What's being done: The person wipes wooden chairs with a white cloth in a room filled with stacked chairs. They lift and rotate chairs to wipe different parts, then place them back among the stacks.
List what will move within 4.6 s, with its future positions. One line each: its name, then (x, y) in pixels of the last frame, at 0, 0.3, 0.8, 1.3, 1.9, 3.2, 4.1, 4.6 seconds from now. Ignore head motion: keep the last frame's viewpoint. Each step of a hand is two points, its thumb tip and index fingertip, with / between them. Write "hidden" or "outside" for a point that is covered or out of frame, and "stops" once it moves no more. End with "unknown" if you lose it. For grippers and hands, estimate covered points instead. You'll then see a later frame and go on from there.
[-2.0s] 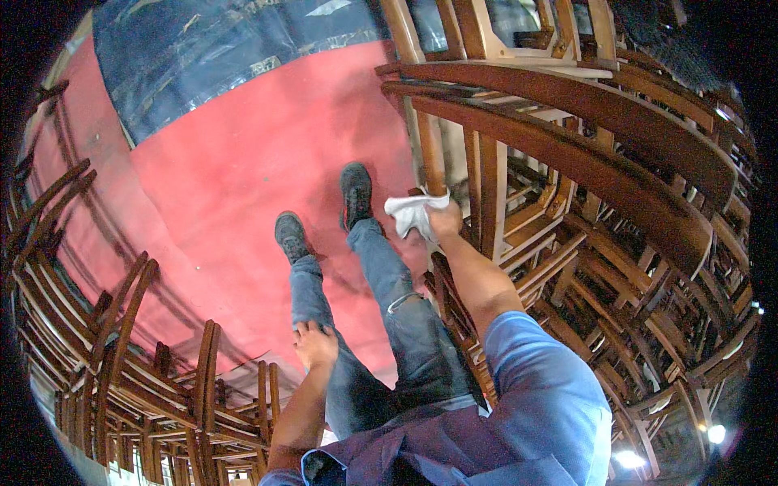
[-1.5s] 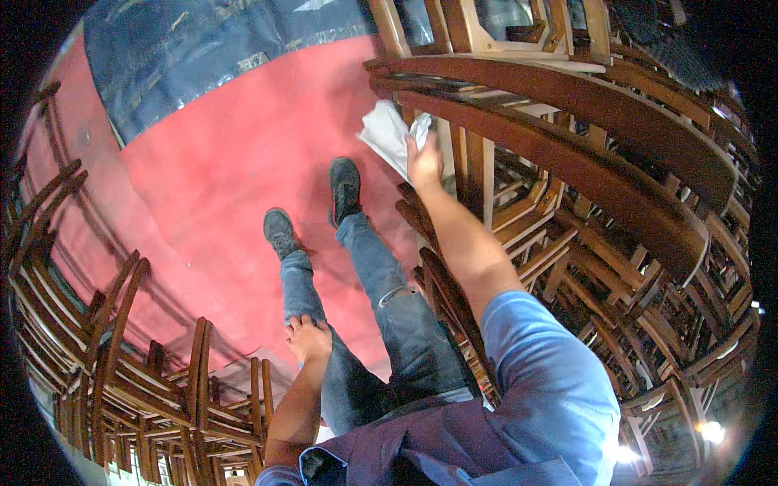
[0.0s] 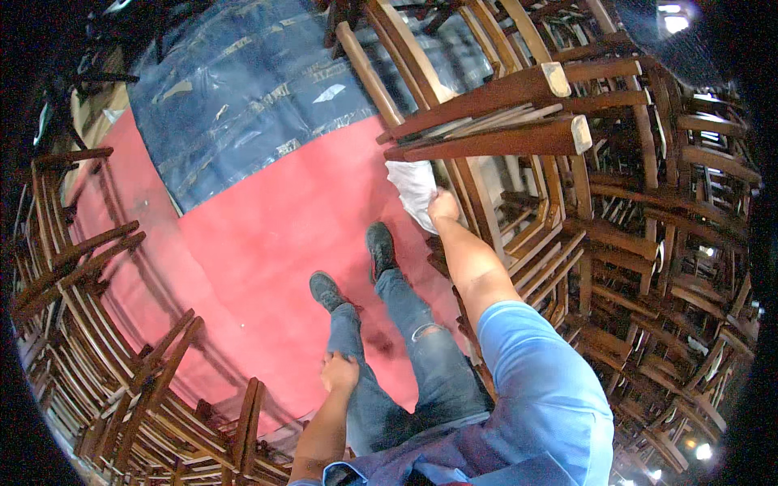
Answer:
white cloth: (413, 190) (435, 206) (573, 173) (573, 176) (561, 184) (564, 106) (369, 77) (389, 109)
left hand: (349, 360)/(338, 358) (341, 351)/(333, 351) (309, 324)/(303, 326) (316, 274)/(307, 274) (327, 275)/(319, 278) (331, 231)/(326, 235) (253, 229)/(250, 230) (262, 213)/(257, 215)
right hand: (432, 194)/(438, 194) (472, 202)/(466, 200) (602, 198)/(598, 197) (568, 188)/(580, 185) (565, 206)/(572, 195) (571, 130)/(573, 110) (418, 59)/(412, 72) (386, 121)/(401, 102)

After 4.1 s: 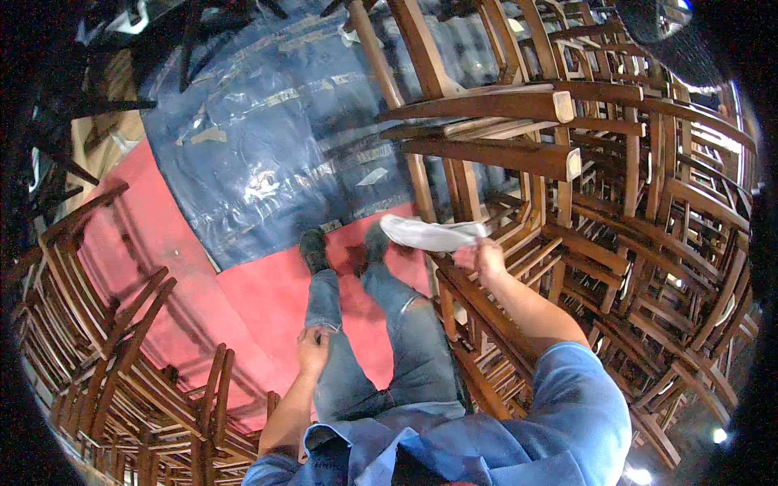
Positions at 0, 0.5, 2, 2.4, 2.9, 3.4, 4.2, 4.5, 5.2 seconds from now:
white cloth: (432, 233) (430, 230) (418, 256) (404, 186) (411, 209) (393, 153) (449, 241) (513, 237) (529, 212)
left hand: (325, 335)/(320, 331) (336, 329)/(330, 327) (347, 333)/(341, 329) (346, 332)/(341, 329) (343, 329)/(338, 328) (338, 331)/(332, 328) (421, 274)/(425, 236) (499, 234)/(497, 227) (512, 216)/(509, 218)
right hand: (475, 235)/(466, 240) (426, 243)/(441, 225) (430, 259)/(437, 250) (411, 173)/(422, 173) (425, 215)/(436, 215) (403, 166)/(418, 159) (456, 260)/(443, 249) (524, 245)/(522, 244) (535, 210)/(541, 210)

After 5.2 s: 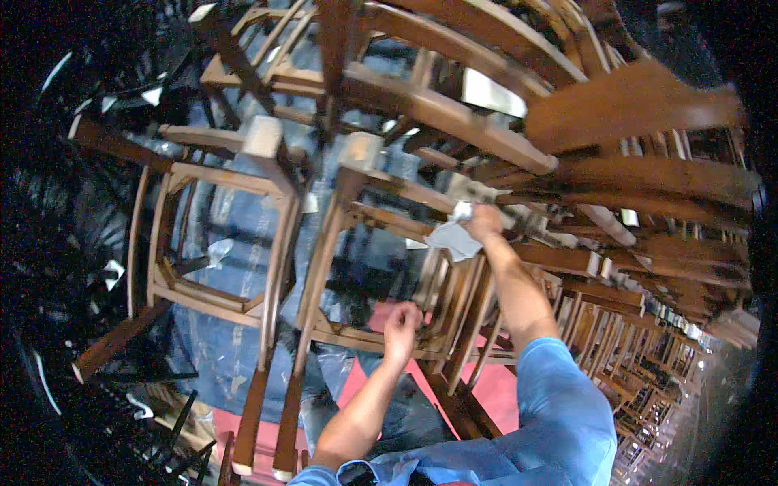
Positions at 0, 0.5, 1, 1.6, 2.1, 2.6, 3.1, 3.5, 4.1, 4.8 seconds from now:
white cloth: (455, 233) (409, 192) (458, 218) (332, 420) (247, 335) (269, 305) (209, 288) (269, 295) (202, 333) (200, 194)
left hand: (414, 311)/(415, 311) (357, 389)/(359, 387) (357, 401)/(354, 394) (308, 420)/(300, 402) (266, 372)/(271, 370) (262, 368)/(264, 359) (267, 413)/(267, 411) (265, 405)/(265, 402) (237, 409)/(238, 404) (212, 385)/(214, 382)
right hand: (458, 226)/(468, 211) (374, 196)/(384, 176) (468, 216)/(474, 204) (337, 425)/(340, 416) (234, 352)/(245, 332) (267, 313)/(268, 297) (216, 302)/(219, 291) (279, 322)/(286, 314) (207, 351)/(220, 329) (216, 170)/(242, 148)

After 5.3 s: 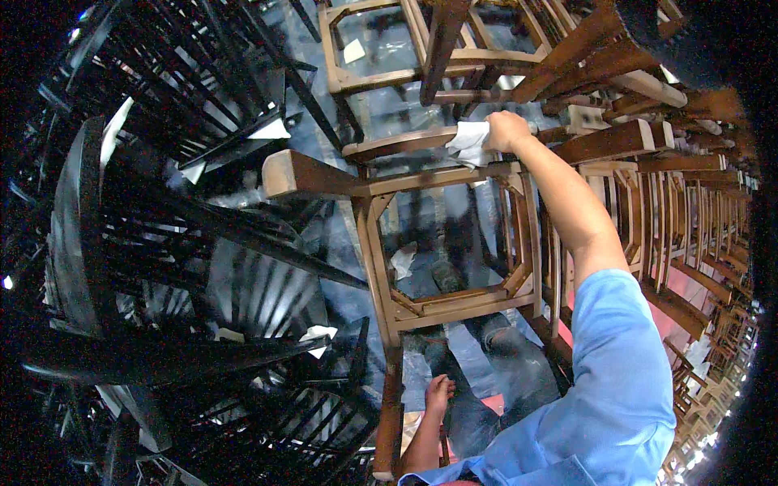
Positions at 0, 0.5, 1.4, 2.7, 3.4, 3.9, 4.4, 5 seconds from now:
white cloth: (469, 142) (392, 144) (411, 312) (618, 343) (634, 333) (629, 352) (619, 341) (606, 370)
brown wooden chair frame: (450, 245) (450, 245) (450, 245) (450, 245) (452, 248) (458, 321) (474, 372) (475, 420)
left hand: (445, 380)/(446, 376) (444, 388)/(443, 383) (418, 394)/(416, 390) (477, 320)/(468, 313) (463, 295)/(445, 286) (459, 363)/(450, 355) (472, 412)/(461, 400) (475, 450)/(465, 440)
right hand: (488, 144)/(489, 129) (365, 154)/(362, 146) (414, 319)/(418, 307) (622, 349)/(625, 342) (641, 338)/(640, 335) (630, 362)/(632, 355) (625, 345)/(624, 336) (613, 375)/(619, 365)

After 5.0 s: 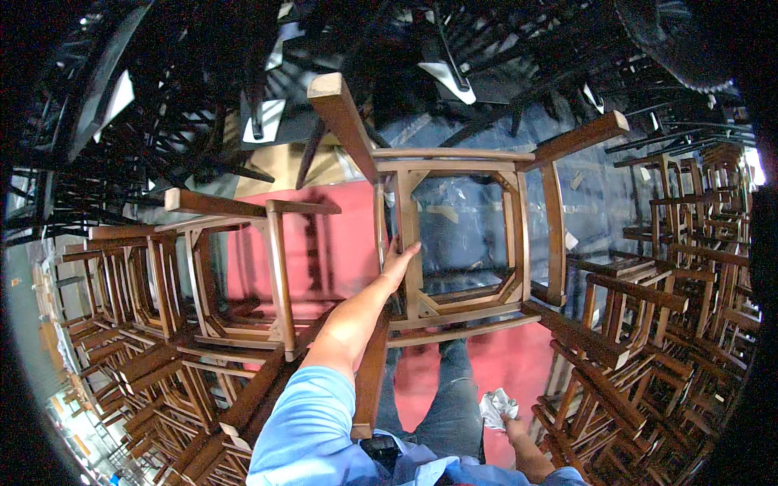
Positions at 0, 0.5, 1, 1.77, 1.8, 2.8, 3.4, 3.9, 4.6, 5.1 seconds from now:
white cloth: (497, 408) (497, 425) (500, 456) (511, 427) (511, 424) (498, 480) (498, 476) (511, 475) (500, 479) (497, 479)
brown wooden chair frame: (462, 241) (415, 236) (395, 215) (415, 238) stops
brown wooden chair frame: (614, 318) (614, 318) (614, 318) (614, 318) (614, 318) (620, 308) (586, 320) (562, 334) (552, 342) (540, 355)
left hand: (422, 245)/(404, 234) (366, 244)/(359, 240) (365, 238)/(349, 224) (485, 383)/(474, 374) (497, 375)/(486, 368) (609, 324)/(590, 312) (570, 328)/(553, 312) (537, 347)/(517, 329) (527, 358)/(508, 338) (513, 367)/(501, 349)
right hand: (501, 417)/(505, 420) (499, 435)/(503, 435) outside (504, 438)/(502, 435) (506, 438)/(503, 435) (502, 481)/(498, 477) (501, 482)/(498, 481) (516, 479)/(514, 478) (503, 485)/(503, 483) (500, 484)/(498, 484)

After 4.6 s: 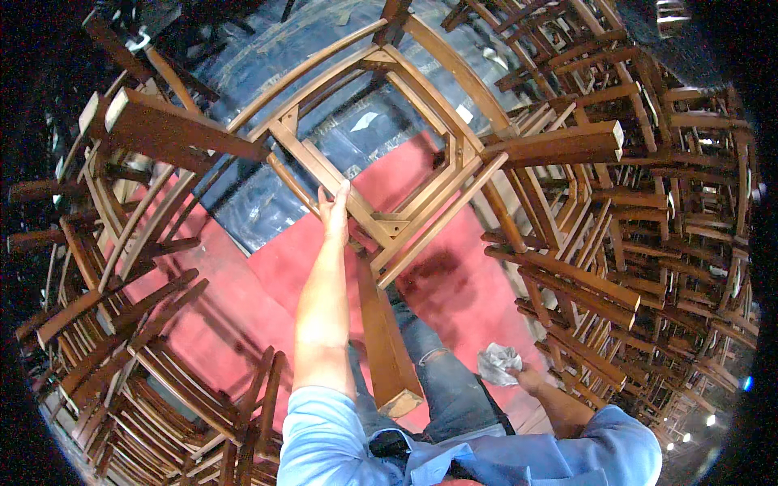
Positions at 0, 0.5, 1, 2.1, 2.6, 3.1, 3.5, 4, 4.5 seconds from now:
white cloth: (498, 363) (497, 366) (497, 355) (479, 352) (488, 340) (492, 339) (509, 363) (533, 361) (535, 391)
brown wooden chair frame: (374, 146) (363, 165) (333, 207) (245, 289) (233, 292) stops
brown wooden chair frame: (553, 207) (553, 207) (553, 207) (553, 207) (553, 207) (553, 207) (553, 207) (553, 207) (548, 173)
left hand: (346, 185)/(323, 187) (331, 207)/(313, 203) (303, 245)/(283, 243) (226, 321)/(211, 310) (220, 330)/(208, 315) (200, 387)/(209, 366) (282, 412)/(291, 403) (513, 247)/(502, 248) (525, 192)/(504, 196)
right hand: (508, 371)/(509, 366) (504, 371)/(504, 370) (504, 362)/(507, 357) (488, 360)/(490, 353) (492, 346)/(495, 340) (505, 351)/(510, 343) (519, 373)/(517, 367) (537, 367)/(531, 367) (541, 405)/(537, 402)

